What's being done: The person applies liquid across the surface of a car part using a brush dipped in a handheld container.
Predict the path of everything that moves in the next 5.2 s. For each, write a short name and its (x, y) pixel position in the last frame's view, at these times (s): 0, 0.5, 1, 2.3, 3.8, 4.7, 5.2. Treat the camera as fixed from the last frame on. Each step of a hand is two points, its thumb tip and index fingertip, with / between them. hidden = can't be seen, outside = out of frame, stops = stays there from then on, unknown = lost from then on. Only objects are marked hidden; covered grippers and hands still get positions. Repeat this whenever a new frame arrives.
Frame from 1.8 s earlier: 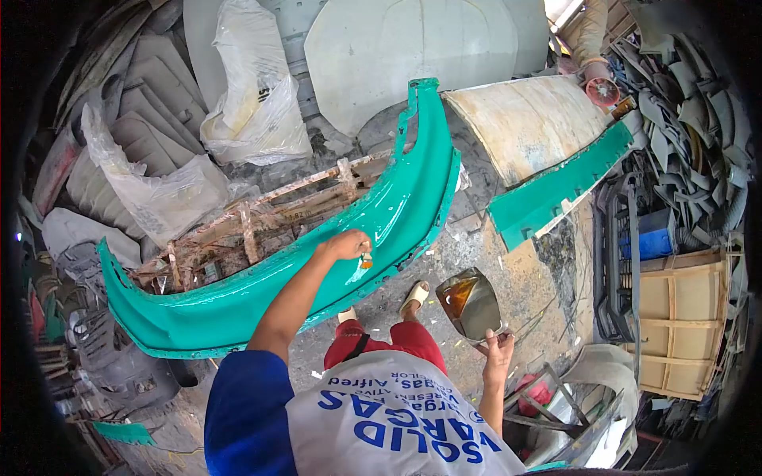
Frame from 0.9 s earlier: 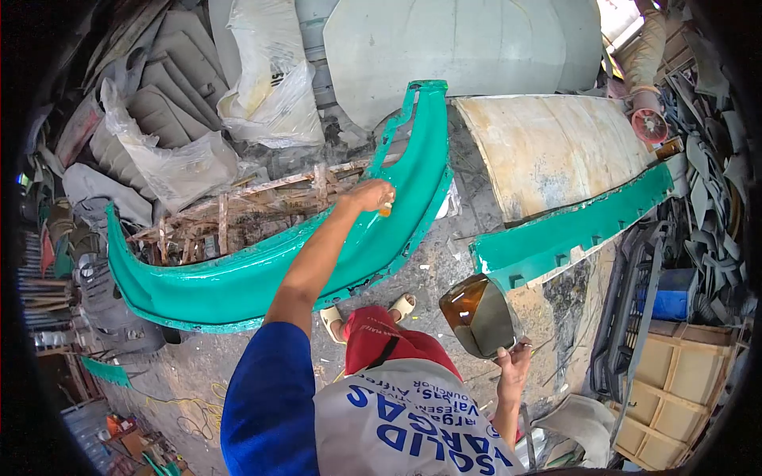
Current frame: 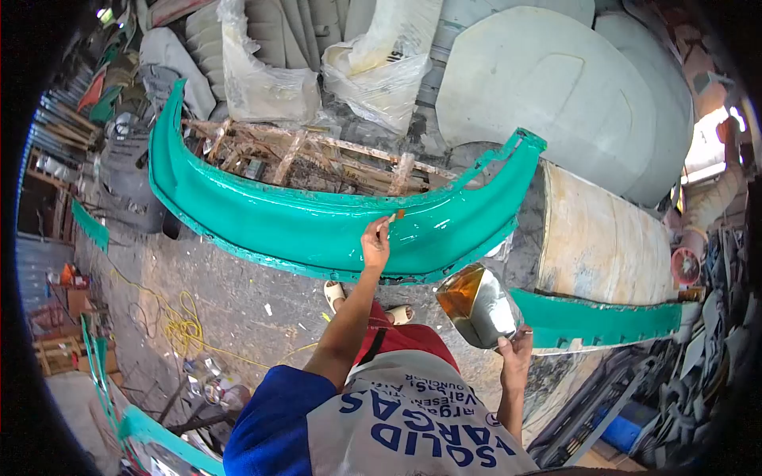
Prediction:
small wooden-handled paintbrush: (392, 219) (366, 221) (347, 226) (282, 253) (367, 227) (331, 216) (355, 223)
cut-open metal can: (479, 306) (474, 302) (466, 297) (388, 263) (451, 226) (448, 231) (449, 233)
left hand: (383, 224)/(385, 217) (369, 236)/(366, 228) (334, 228)/(342, 228) (274, 251)/(277, 249) (369, 242)/(366, 231) (329, 226)/(330, 219) (363, 233)/(362, 222)
right hand: (497, 340)/(517, 322) (498, 336)/(515, 316) (489, 331)/(508, 308) (407, 285)/(425, 272) (478, 239)/(490, 233) stops

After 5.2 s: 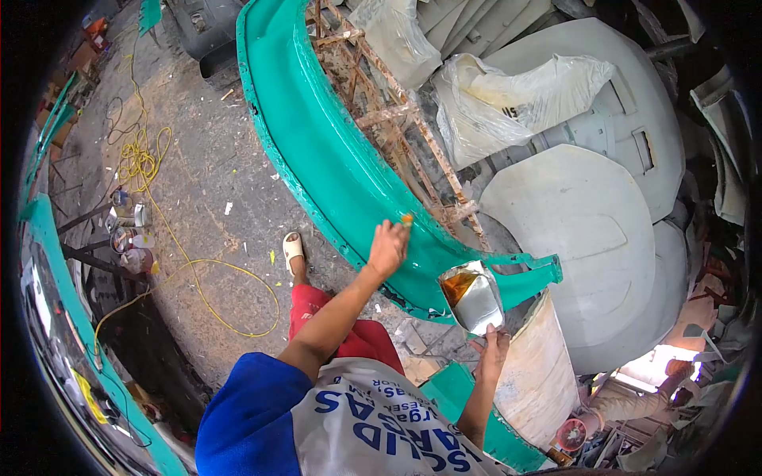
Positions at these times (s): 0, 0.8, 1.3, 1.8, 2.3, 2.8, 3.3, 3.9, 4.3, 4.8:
small wooden-handled paintbrush: (404, 225) (401, 230) (369, 190) (390, 216) (371, 199) (368, 188) (362, 189) (354, 161) (334, 130) (350, 161)
cut-open metal can: (472, 297) (469, 289) (462, 283) (449, 290) (429, 299) (422, 290) (394, 234) (393, 225) (421, 245) (439, 262)
left hand: (403, 239)/(410, 229) (388, 233)/(395, 226) (371, 203)/(372, 198) (381, 219)/(388, 219) (359, 198)/(371, 203) (349, 187)/(362, 192) (356, 190)/(362, 186) (340, 162)/(345, 159) (327, 144)/(327, 137) (337, 166)/(340, 167)
right hand: (492, 326)/(496, 324) (491, 317)/(496, 314) (482, 313)/(487, 312) (465, 323)/(471, 324) (441, 333)/(448, 335) (432, 322)/(441, 325) (400, 257)/(418, 264) (400, 243)/(420, 256) (433, 270)/(450, 276) (459, 287)/(465, 292)

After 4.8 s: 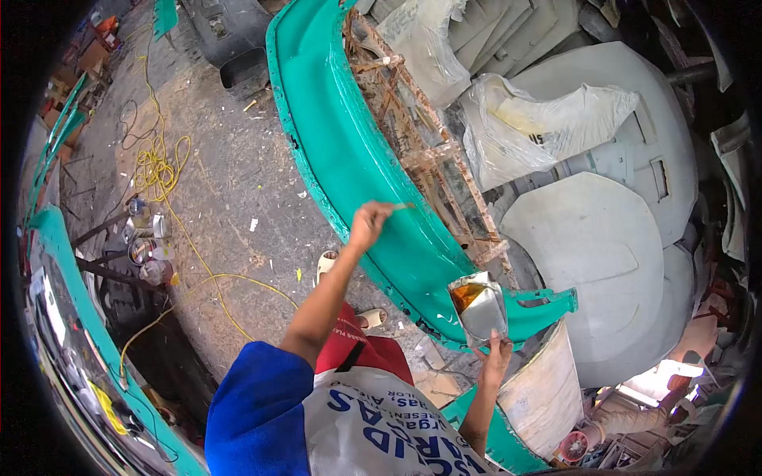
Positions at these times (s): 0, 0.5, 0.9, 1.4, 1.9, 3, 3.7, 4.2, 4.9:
small wooden-handled paintbrush: (398, 207) (402, 213) (401, 211) (351, 140) (389, 182) (432, 255) (408, 230) (381, 233) (431, 295)
cut-open metal can: (479, 308) (484, 311) (484, 309) (482, 305) (481, 298) (488, 320) (488, 341) (488, 347) (440, 315)
left hand: (385, 212)/(388, 212) (399, 227)/(399, 219) (391, 211)/(396, 210) (346, 147)/(348, 140) (374, 184)/(377, 181) (435, 266)/(437, 262) (407, 219)/(402, 222) (380, 225)/(377, 225) (428, 300)/(431, 298)
right hand: (496, 332)/(498, 333) (501, 337)/(505, 338) (500, 334)/(505, 336) (501, 332)/(503, 333) (500, 326)/(507, 324) (501, 351)/(506, 346) (502, 371)/(508, 365) (501, 374)/(504, 368) (438, 337)/(460, 332)

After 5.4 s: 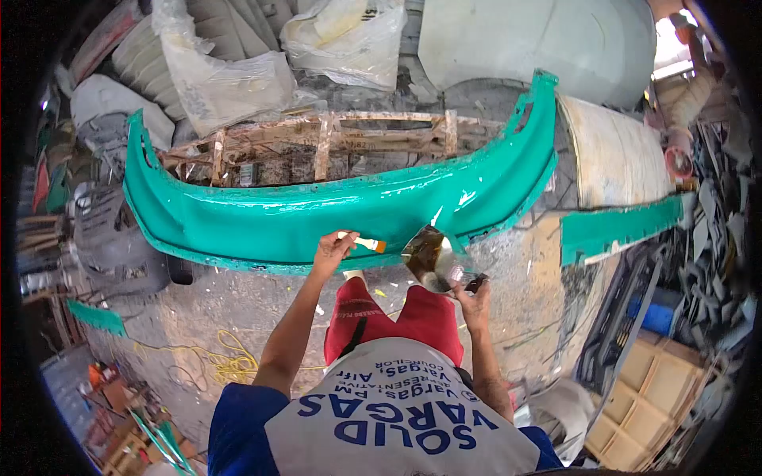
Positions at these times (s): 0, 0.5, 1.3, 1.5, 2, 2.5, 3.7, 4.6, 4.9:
small wooden-handled paintbrush: (364, 242) (381, 242) (335, 256) (337, 251) (481, 200) (429, 241) (426, 235) (426, 228) (398, 226)
cut-open metal can: (437, 262) (457, 315) (448, 355) (444, 354) (403, 380) (398, 376) (384, 371) (387, 353) (388, 335)
left hand: (354, 235)/(356, 237) (399, 236)/(383, 237) (338, 255)/(332, 255) (344, 246)/(336, 246) (495, 194)/(482, 192) (434, 244)/(426, 238) (433, 240)/(426, 234) (447, 228)/(435, 223) (400, 225)/(398, 223)
right hand: (452, 283)/(469, 277) (463, 347)/(475, 345) (451, 387)/(461, 383) (444, 385)/(456, 382) (394, 407)/(402, 410) (386, 404)/(395, 407) (369, 399)/(383, 403) (373, 381)/(388, 388) (375, 366)/(388, 373)

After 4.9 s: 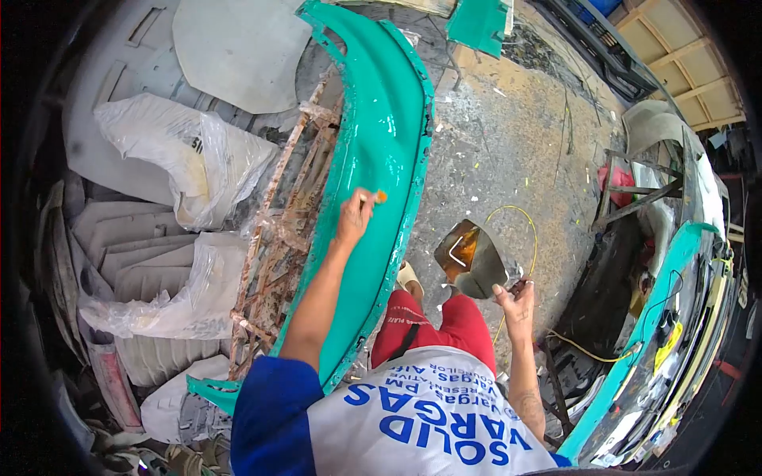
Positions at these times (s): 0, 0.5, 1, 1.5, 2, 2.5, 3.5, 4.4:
small wooden-handled paintbrush: (374, 199) (351, 259) (344, 271) (355, 258) (354, 243) (350, 236) (367, 257) (378, 254)
cut-open metal can: (473, 259) (425, 250) (409, 259) (459, 267) (494, 266) (494, 267) (486, 267) (480, 270)
left hand: (373, 196)/(371, 197) (348, 262)/(345, 258) (340, 280)/(339, 273) (359, 243)/(352, 249) (349, 242)/(348, 241) (353, 219)/(343, 226) (371, 237)/(363, 243) (379, 236)/(373, 245)
right hand: (495, 289)/(512, 280) (440, 269)/(465, 252) (421, 277)/(447, 260) (482, 293)/(498, 279) (513, 296)/(527, 286) (518, 297)/(530, 283) (512, 297)/(526, 283) (506, 301)/(523, 283)

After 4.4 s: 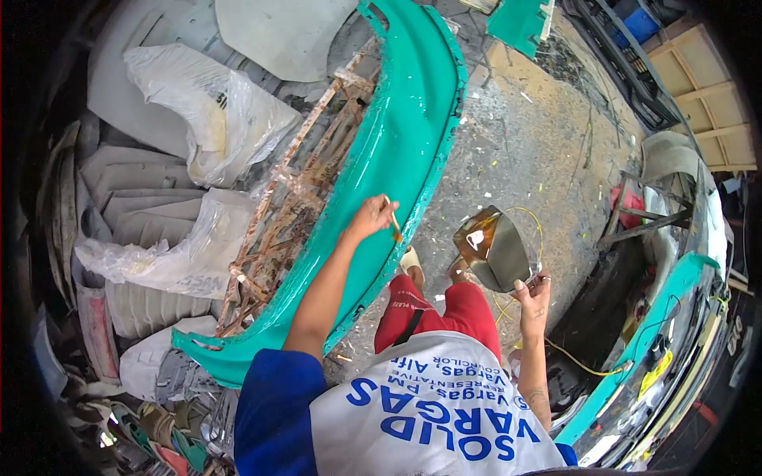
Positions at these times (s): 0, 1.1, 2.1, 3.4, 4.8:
small wooden-handled paintbrush: (393, 221) (385, 199) (361, 232) (300, 226) (425, 86)
cut-open metal can: (493, 249) (523, 158) (517, 154) (515, 181) (538, 145)
left hand: (397, 203)/(389, 213) (382, 201)/(378, 200) (341, 233)/(353, 241) (288, 235)/(299, 234) (421, 88)/(423, 89)
right hand: (516, 283)/(533, 269) (551, 181)/(561, 169) (551, 162)/(552, 156) (549, 195)/(554, 184) (566, 161)/(573, 157)

